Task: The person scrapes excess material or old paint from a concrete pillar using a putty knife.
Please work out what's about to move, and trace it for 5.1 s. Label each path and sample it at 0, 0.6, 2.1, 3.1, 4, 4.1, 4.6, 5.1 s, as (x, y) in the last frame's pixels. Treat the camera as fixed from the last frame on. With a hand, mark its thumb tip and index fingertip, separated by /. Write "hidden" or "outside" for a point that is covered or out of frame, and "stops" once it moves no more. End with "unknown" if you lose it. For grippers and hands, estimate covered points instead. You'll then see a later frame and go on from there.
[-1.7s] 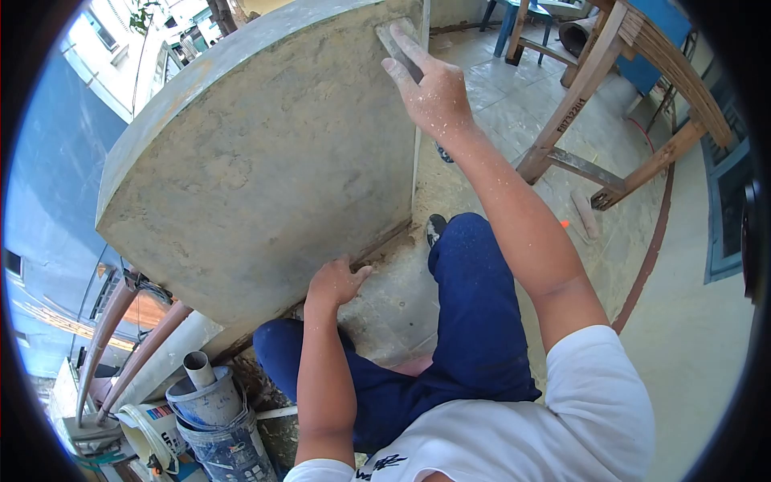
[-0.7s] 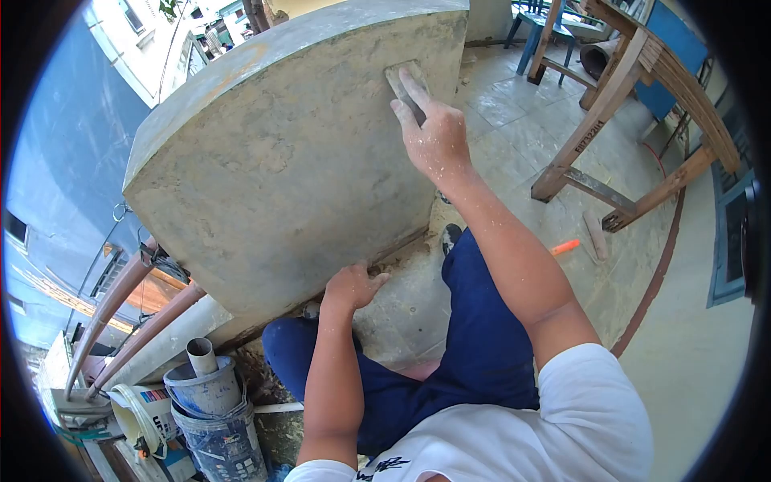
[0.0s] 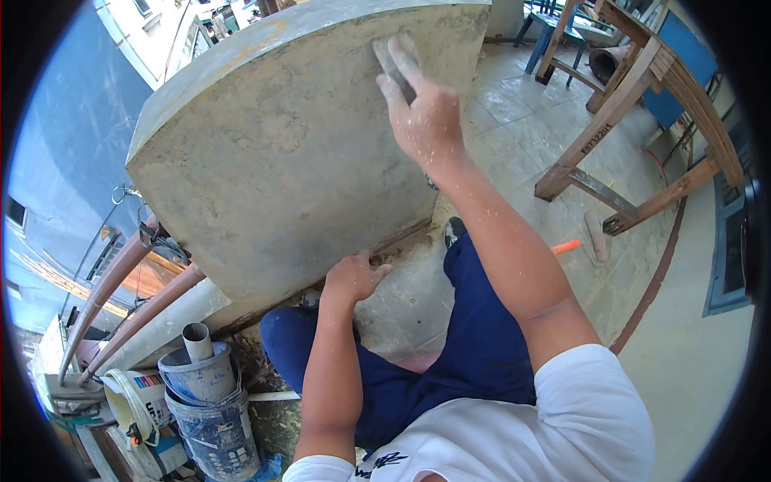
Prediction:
metal putty knife with dark handle: (406, 90) (401, 82) (323, 150) (268, 154) (287, 227) (294, 235) (218, 226) (221, 220)
left hand: (388, 264)/(366, 256) (384, 266)/(361, 258) (384, 269)/(363, 260) (370, 283)/(348, 275) (268, 252)/(252, 228) (294, 246)/(264, 218) (226, 209)/(191, 197) (239, 211)/(206, 197)
right hand: (385, 78)/(393, 44) (378, 83)/(389, 51) (297, 135)/(300, 92) (241, 155)/(244, 112) (271, 203)/(270, 183) (290, 211)/(290, 204) (341, 204)/(341, 204) (380, 210)/(379, 210)

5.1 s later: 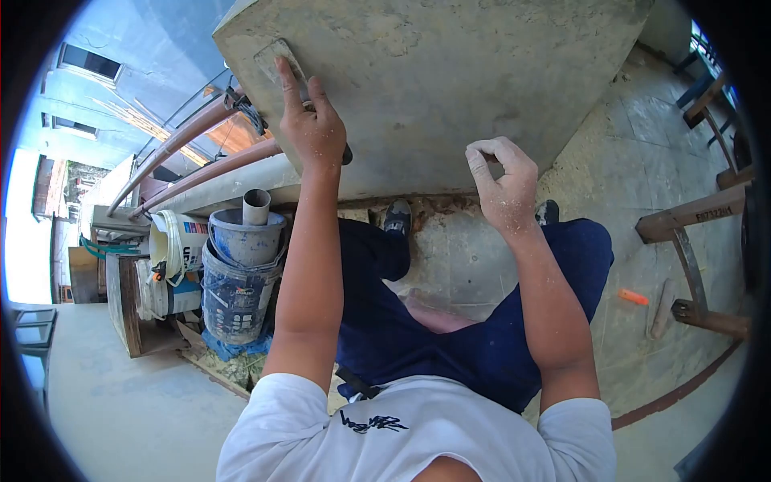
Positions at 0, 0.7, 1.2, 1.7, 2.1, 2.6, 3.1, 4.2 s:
metal putty knife with dark handle: (306, 102) (394, 182) (443, 173) (480, 231) (470, 207) (471, 187) (505, 181) (568, 155)
left hand: (327, 99)/(297, 77) (404, 167)/(385, 143) (436, 152)/(444, 150) (418, 183)/(408, 171) (431, 189)/(420, 172) (436, 192)/(425, 175) (437, 199)/(430, 181) (457, 188)/(449, 169)
right hand: (473, 152)/(473, 152) (499, 139)/(501, 140) (449, 147)/(432, 152) (484, 211)/(481, 210) (469, 189)/(467, 201) (467, 168)/(468, 185) (504, 160)/(502, 175) (573, 123)/(561, 150)

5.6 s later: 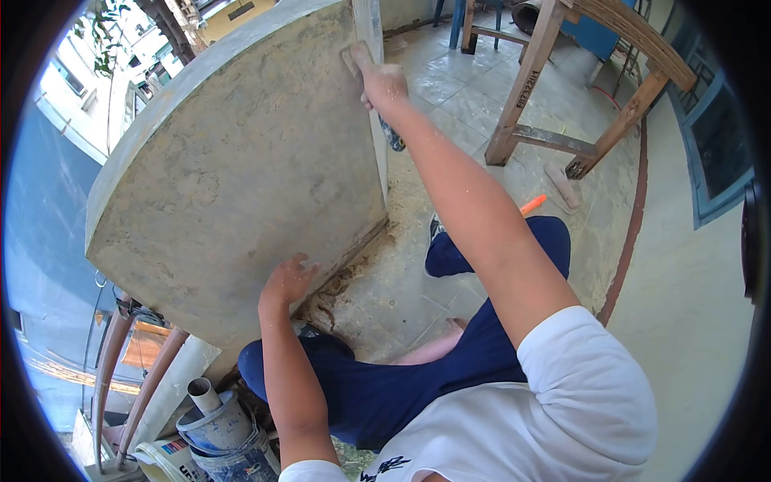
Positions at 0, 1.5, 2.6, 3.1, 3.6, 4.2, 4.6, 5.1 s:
metal putty knife with dark handle: (369, 90) (366, 48) (366, 39) (375, 54) (364, 14) (361, 23) (395, 167) (410, 298)
left hand: (320, 264)/(305, 257) (339, 267)/(325, 263) unknown
right hand: (353, 54)/(364, 94) (364, 31)/(370, 64) (364, 25)/(374, 58) (367, 30)/(381, 66) (359, 1)/(375, 36) (355, 8)/(365, 49) (386, 153)/(406, 175) (397, 285)/(397, 291)

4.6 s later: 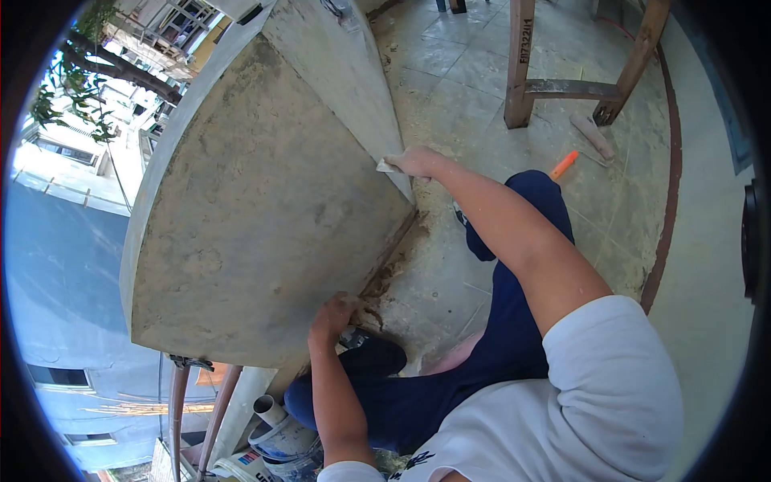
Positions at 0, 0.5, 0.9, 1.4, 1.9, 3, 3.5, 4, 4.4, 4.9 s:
metal putty knife with dark handle: (398, 170) (439, 302) (395, 267) (482, 216) (419, 189) (411, 157) (522, 261) (548, 259) (525, 251) (556, 228)
left hand: (358, 304)/(346, 295) (410, 290)/(407, 287) (371, 253)/(368, 251) (493, 186)/(476, 152) (515, 160)/(513, 154) (505, 120)/(498, 107) (481, 108)/(475, 101) (560, 193)/(560, 185) (556, 185)/(551, 177) (512, 181)/(505, 178)
right hand: (382, 159)/(411, 175) (423, 293)/(426, 297) (429, 296)/(428, 283) (472, 225)/(478, 220) (423, 196)/(421, 189) (417, 158)/(413, 154) (517, 267)/(524, 270) (542, 262)/(547, 262) (529, 261)/(531, 259) (566, 235)/(564, 239)

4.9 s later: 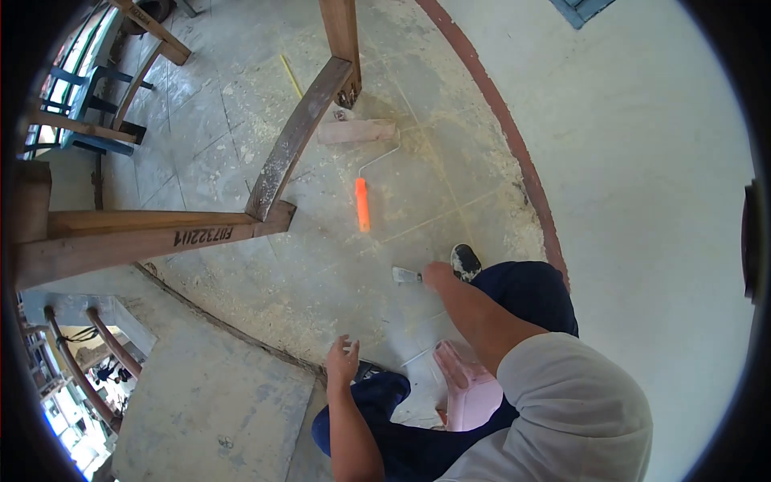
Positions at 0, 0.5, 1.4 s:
metal putty knife with dark handle: (417, 278) (588, 239) hidden
left hand: (358, 343)/(348, 336) outside/(407, 463) unknown
right hand: (430, 278)/(432, 277) (590, 251)/(593, 254) unknown

